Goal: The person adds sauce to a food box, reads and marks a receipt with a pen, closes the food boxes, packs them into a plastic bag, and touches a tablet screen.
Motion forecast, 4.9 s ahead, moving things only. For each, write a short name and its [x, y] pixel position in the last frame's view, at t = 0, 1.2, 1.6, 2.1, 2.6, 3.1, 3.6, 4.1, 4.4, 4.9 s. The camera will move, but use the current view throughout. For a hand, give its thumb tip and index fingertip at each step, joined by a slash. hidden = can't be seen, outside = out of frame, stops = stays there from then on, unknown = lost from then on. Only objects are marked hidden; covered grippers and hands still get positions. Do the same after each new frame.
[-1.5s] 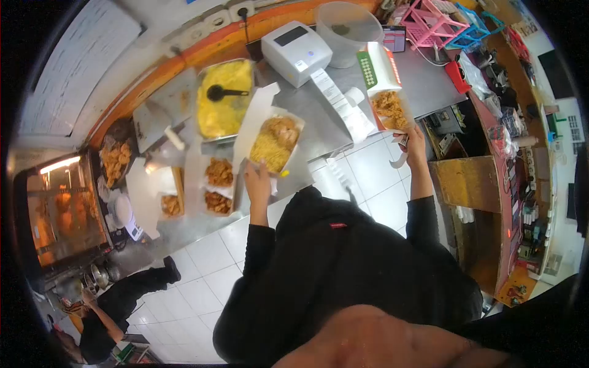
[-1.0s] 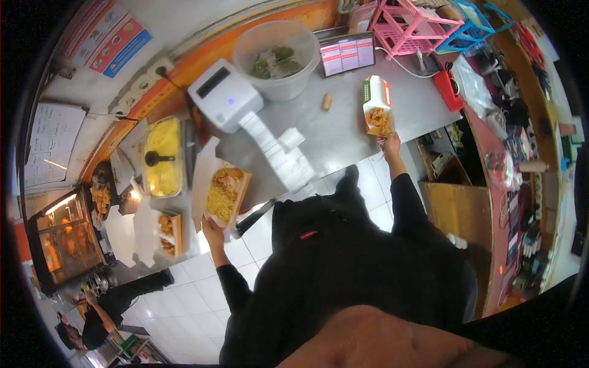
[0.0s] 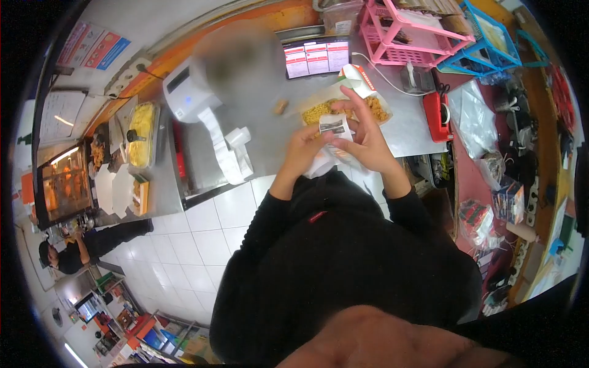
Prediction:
order receipt with orange highlights: [334, 131] [100, 223] [90, 218] [132, 147] [135, 139] [152, 173] [146, 179] [145, 178] [143, 182] [152, 183]
black serving scoop: [135, 136] [135, 136] [136, 135] [135, 118] [142, 125] [146, 143] [146, 148] [141, 163] [145, 154] [170, 131]
left hand: [328, 134]/[333, 130] [91, 233]/[89, 201] [84, 229]/[84, 195] [137, 150]/[129, 149] [138, 146]/[137, 146] [149, 168]/[153, 168] [144, 173]/[146, 171] [146, 175]/[146, 172] [142, 178]/[141, 174] [148, 182]/[142, 170]
right hand: [337, 141]/[346, 89] [127, 143]/[124, 128] [129, 140]/[130, 133] [132, 121]/[134, 113] [147, 128]/[138, 128] [145, 142]/[142, 139] [143, 154]/[147, 149] [135, 161]/[137, 163] [139, 152]/[143, 152] [164, 131]/[167, 135]

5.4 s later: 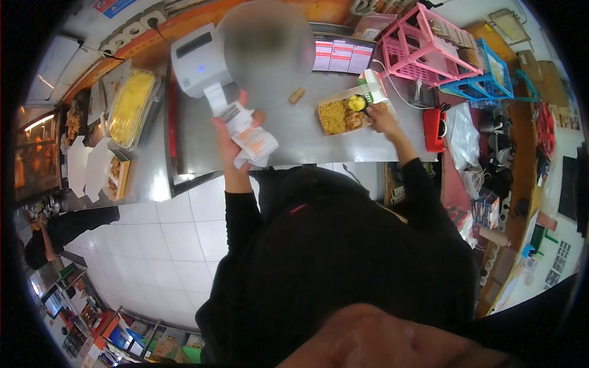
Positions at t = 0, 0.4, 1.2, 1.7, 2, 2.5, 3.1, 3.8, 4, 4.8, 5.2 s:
order receipt with orange highlights: [248, 133] [258, 126] [83, 192] [77, 183] [82, 157] [369, 37] [305, 35] [159, 197] [167, 169] [374, 90] [456, 100]
black serving scoop: [359, 105] [348, 111] [135, 86] [133, 91] stops
left hand: [211, 120]/[249, 92] [219, 111]/[258, 81] [61, 209]/[75, 139] [57, 194]/[66, 139] [58, 175]/[73, 109] outside [297, 8]/outside [141, 204]/[137, 176] [146, 174]/[147, 145] [375, 67]/[365, 56] [464, 90]/[451, 73]
right hand: [367, 107]/[364, 106] [358, 124]/[354, 111] [138, 94]/[128, 82] [135, 99]/[123, 83] [113, 127]/[116, 100] [397, 81]/[394, 35] [365, 50]/[374, 1] [258, 46]/[253, 42] [256, 27]/[254, 25] [414, 89]/[414, 84] [442, 112]/[446, 112]

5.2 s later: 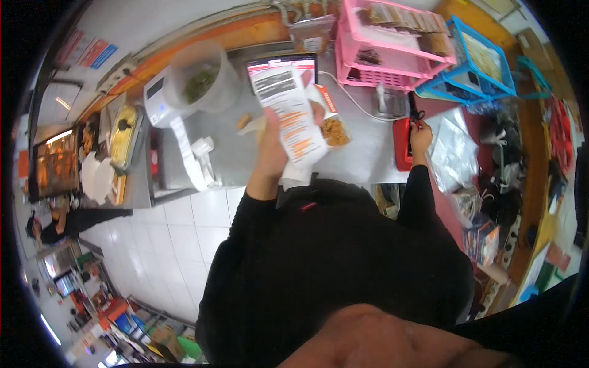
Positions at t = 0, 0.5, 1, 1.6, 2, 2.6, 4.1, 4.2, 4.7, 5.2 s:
takeaway box of yellow rice and chicken: [258, 132] [258, 132] [258, 132] [258, 132] [258, 132] [258, 132] [258, 132] [258, 132] [286, 136] [269, 143]
order receipt with orange highlights: [291, 116] [297, 127] [244, 139] [218, 153] [212, 146] [221, 143] [315, 118] [321, 117] [363, 124] [370, 131]
black pen: [417, 124] [444, 106] [324, 160] [277, 153] [276, 147] [298, 134] [423, 125] [417, 139] hidden hidden
left hand: [264, 105]/[305, 76] [259, 131]/[320, 86] [194, 149]/[259, 88] [164, 168]/[227, 104] [165, 157]/[214, 98] [172, 148]/[222, 89] [286, 107]/[326, 69] [301, 107]/[330, 72] [284, 139]/[279, 132] [224, 143]/[232, 135]
right hand: [412, 122]/[419, 121] [435, 109]/[438, 110] [292, 159]/[294, 163] [245, 169]/[233, 156] [230, 162]/[225, 157] [249, 159]/[247, 153] [412, 122]/[415, 122] [412, 126]/[421, 121] [364, 130]/[372, 121] [281, 116]/[279, 112]

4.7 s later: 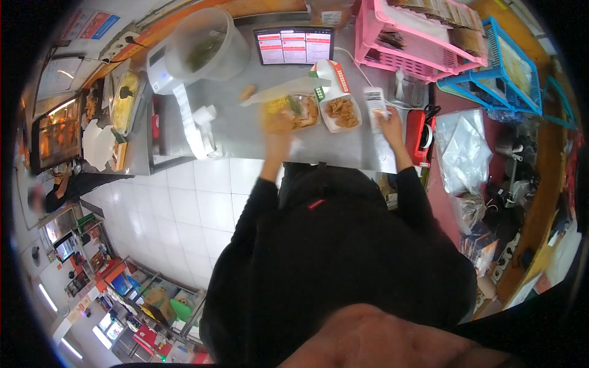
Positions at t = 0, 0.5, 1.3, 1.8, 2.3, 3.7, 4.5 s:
takeaway box of yellow rice and chicken: [291, 112] [269, 118] [251, 134] [252, 134] [243, 132] [292, 133] [275, 145]
left hand: [288, 117]/[283, 108] [225, 115]/[234, 107] [231, 129]/[235, 131] [246, 130]/[240, 120] [243, 152]/[257, 135] [289, 150]/[278, 113] [283, 143]/[286, 150]
right hand: [376, 115]/[386, 107] [287, 91]/[286, 87] [274, 126]/[285, 126] [275, 126]/[289, 117] [269, 150]/[250, 130] [421, 170]/[419, 177] [298, 138]/[302, 152]

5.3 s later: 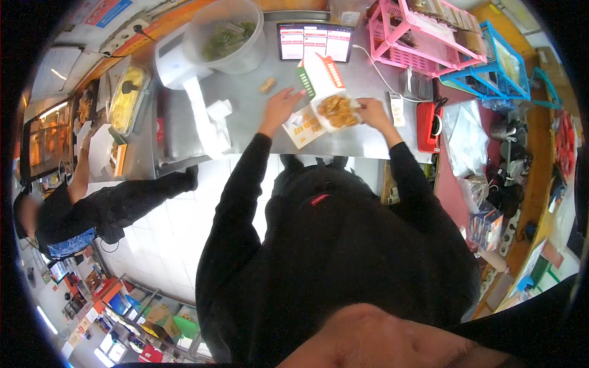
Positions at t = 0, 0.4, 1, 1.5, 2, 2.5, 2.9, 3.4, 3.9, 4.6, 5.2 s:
small green and white box of fried chicken: [334, 109] [312, 113] [322, 127] [303, 125] [303, 123] [320, 118] [318, 119] [321, 114] [333, 109] [315, 123] [314, 123]
order receipt with orange highlights: [397, 109] [397, 109] [397, 109] [397, 109] [397, 109] [397, 109] [397, 109] [397, 109] [397, 109] [392, 111] [321, 122]
left hand: [303, 94]/[293, 90] [294, 102]/[287, 88] [299, 133]/[305, 141] [300, 134]/[297, 136] [301, 135]/[292, 126] [313, 138]/[309, 101] [313, 138]/[312, 99] [320, 134]/[312, 97] [337, 125]/[317, 97] [315, 140]/[304, 104] [315, 139]/[308, 116]
right hand: [357, 109]/[355, 103] [319, 86]/[331, 76] [338, 124]/[338, 116] [315, 145]/[301, 108] [310, 141]/[296, 103] [332, 123]/[333, 96] [435, 135]/[433, 136] [428, 162]/[426, 165] [339, 119]/[349, 133] [390, 118]/[399, 114] [396, 124]/[396, 117]

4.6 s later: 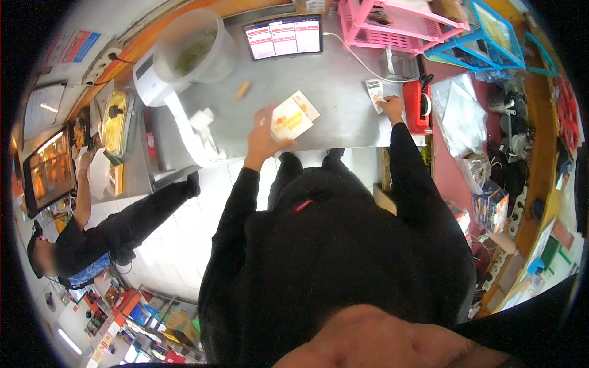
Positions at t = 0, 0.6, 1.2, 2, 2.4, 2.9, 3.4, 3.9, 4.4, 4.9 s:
small green and white box of fried chicken: [289, 121] [289, 121] [287, 120] [277, 125] [245, 136] stops
order receipt with orange highlights: [376, 95] [295, 119] [290, 117] [271, 121] hidden hidden hidden hidden [189, 146] hidden
two-portion box of dark fried chicken: [116, 178] [116, 178] [116, 178] [116, 178] [116, 178] [116, 178] [115, 178] [118, 180] [144, 170] [237, 130]
two-portion box of golden fried chicken: [87, 172] [87, 172] [87, 172] [87, 172] [87, 172] [87, 172] [96, 182] [101, 188] [98, 203] [187, 137]
left hand: [290, 139]/[273, 104] [292, 137]/[281, 115] [295, 142]/[270, 113] [291, 140]/[266, 113] [153, 138]/[137, 137] [106, 210]/[107, 208] [100, 188]/[100, 186] [106, 195]/[106, 195] [104, 215]/[106, 211] [189, 148]/[183, 146]
right hand: [375, 102]/[385, 97] [377, 109]/[377, 102] [422, 140]/[428, 119] [317, 111]/[329, 104] [169, 143]/[169, 138] [106, 164]/[104, 162] [112, 164]/[116, 159] [114, 164]/[118, 161] [145, 147]/[150, 146] [241, 103]/[245, 98]

